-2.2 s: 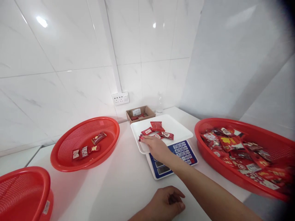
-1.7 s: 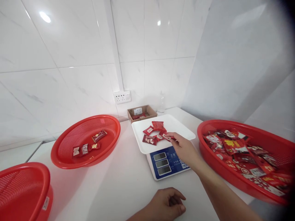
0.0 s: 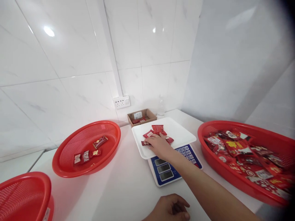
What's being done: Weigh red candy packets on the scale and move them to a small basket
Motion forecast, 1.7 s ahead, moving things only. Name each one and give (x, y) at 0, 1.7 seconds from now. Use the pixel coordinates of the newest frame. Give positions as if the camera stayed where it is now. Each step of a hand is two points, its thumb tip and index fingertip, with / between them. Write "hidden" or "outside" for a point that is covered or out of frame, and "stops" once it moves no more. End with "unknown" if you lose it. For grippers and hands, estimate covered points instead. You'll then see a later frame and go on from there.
dark red candy packet: (146, 143) (291, 167)
left hand: (193, 220)/(191, 209) (189, 214)/(191, 207)
right hand: (150, 146)/(144, 142) (286, 169)/(288, 157)

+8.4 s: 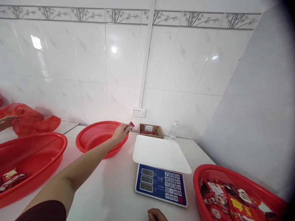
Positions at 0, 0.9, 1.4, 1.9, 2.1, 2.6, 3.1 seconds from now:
left hand: (129, 127)/(129, 130) (153, 212)/(155, 213) (155, 220)/outside outside outside outside outside

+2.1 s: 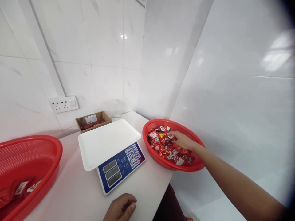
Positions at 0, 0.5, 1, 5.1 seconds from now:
right hand: (175, 141)/(167, 136) (171, 153)/(163, 142) (170, 140)/(166, 130) (170, 142)/(168, 134)

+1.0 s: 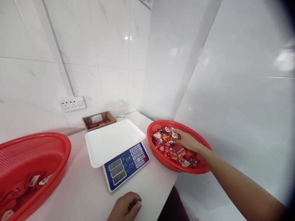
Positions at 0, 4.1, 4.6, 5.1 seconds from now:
white packet with red characters: hidden (177, 152) (179, 145) (173, 130)
orange-red candy packet: hidden hidden (183, 142) (179, 129)
right hand: (175, 141)/(171, 131) (176, 143)/(173, 135) (181, 147)/(178, 143) (173, 131)/(174, 129)

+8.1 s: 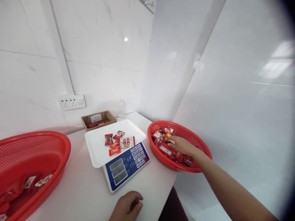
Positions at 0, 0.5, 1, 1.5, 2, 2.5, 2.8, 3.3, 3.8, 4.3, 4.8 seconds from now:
dark red patterned candy packet: hidden hidden hidden hidden hidden (171, 135) (140, 137) (118, 137) (118, 140) stops
bright red candy packet: hidden hidden hidden hidden hidden (175, 127) (141, 128) (124, 130) (127, 134) (129, 132) (131, 133)
right hand: (168, 144)/(165, 139) (179, 156)/(175, 154) (182, 140)/(182, 144) (173, 155)/(172, 139) (177, 143)/(175, 141) (170, 129)/(169, 125) (137, 123)/(138, 118) (123, 125)/(125, 121) (125, 128)/(127, 123) (129, 126)/(131, 121) (130, 126)/(133, 121)

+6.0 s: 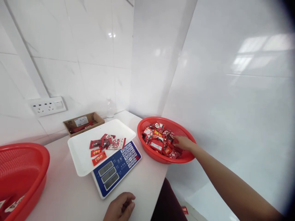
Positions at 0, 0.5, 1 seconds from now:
right hand: (172, 142)/(172, 138) (170, 139)/(170, 138) (171, 127)/(169, 127)

